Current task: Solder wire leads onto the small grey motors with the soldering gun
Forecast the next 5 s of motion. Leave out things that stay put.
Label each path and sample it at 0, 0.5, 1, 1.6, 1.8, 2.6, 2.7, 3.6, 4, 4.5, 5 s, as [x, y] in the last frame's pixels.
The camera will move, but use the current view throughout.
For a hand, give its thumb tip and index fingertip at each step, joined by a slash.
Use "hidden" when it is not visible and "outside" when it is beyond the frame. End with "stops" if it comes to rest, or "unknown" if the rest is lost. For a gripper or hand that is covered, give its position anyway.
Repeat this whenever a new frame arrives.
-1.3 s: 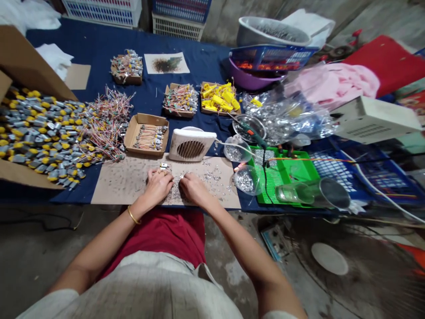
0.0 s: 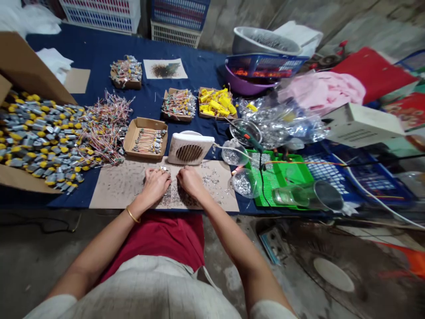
cluster of tiny silver metal parts: [181, 188] [201, 189] [204, 187] [184, 192] [189, 190] [189, 190] [189, 190] [181, 190] stops
left hand: [170, 181]/[170, 179] [192, 183]/[191, 183] [205, 181]/[203, 182] [177, 193]/[177, 194] [175, 193]/[174, 191] [190, 210]/[189, 209] [187, 210]/[186, 209] [173, 206]/[172, 204] stops
right hand: [177, 174]/[179, 177] [215, 185]/[213, 186] [205, 185]/[205, 186] [191, 188]/[190, 191] [216, 191]/[214, 188] [237, 186]/[233, 182] [236, 185]/[232, 181] [183, 197]/[179, 198] [191, 194]/[191, 196] [177, 181]/[176, 182] [191, 199]/[187, 200]

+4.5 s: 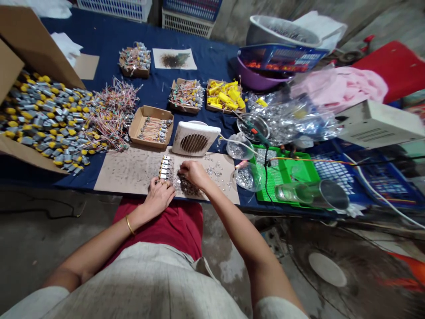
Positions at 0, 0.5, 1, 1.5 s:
right hand: [181, 170]/[180, 171] [194, 188]/[190, 189] [185, 192]/[181, 190] [180, 191]/[176, 190]

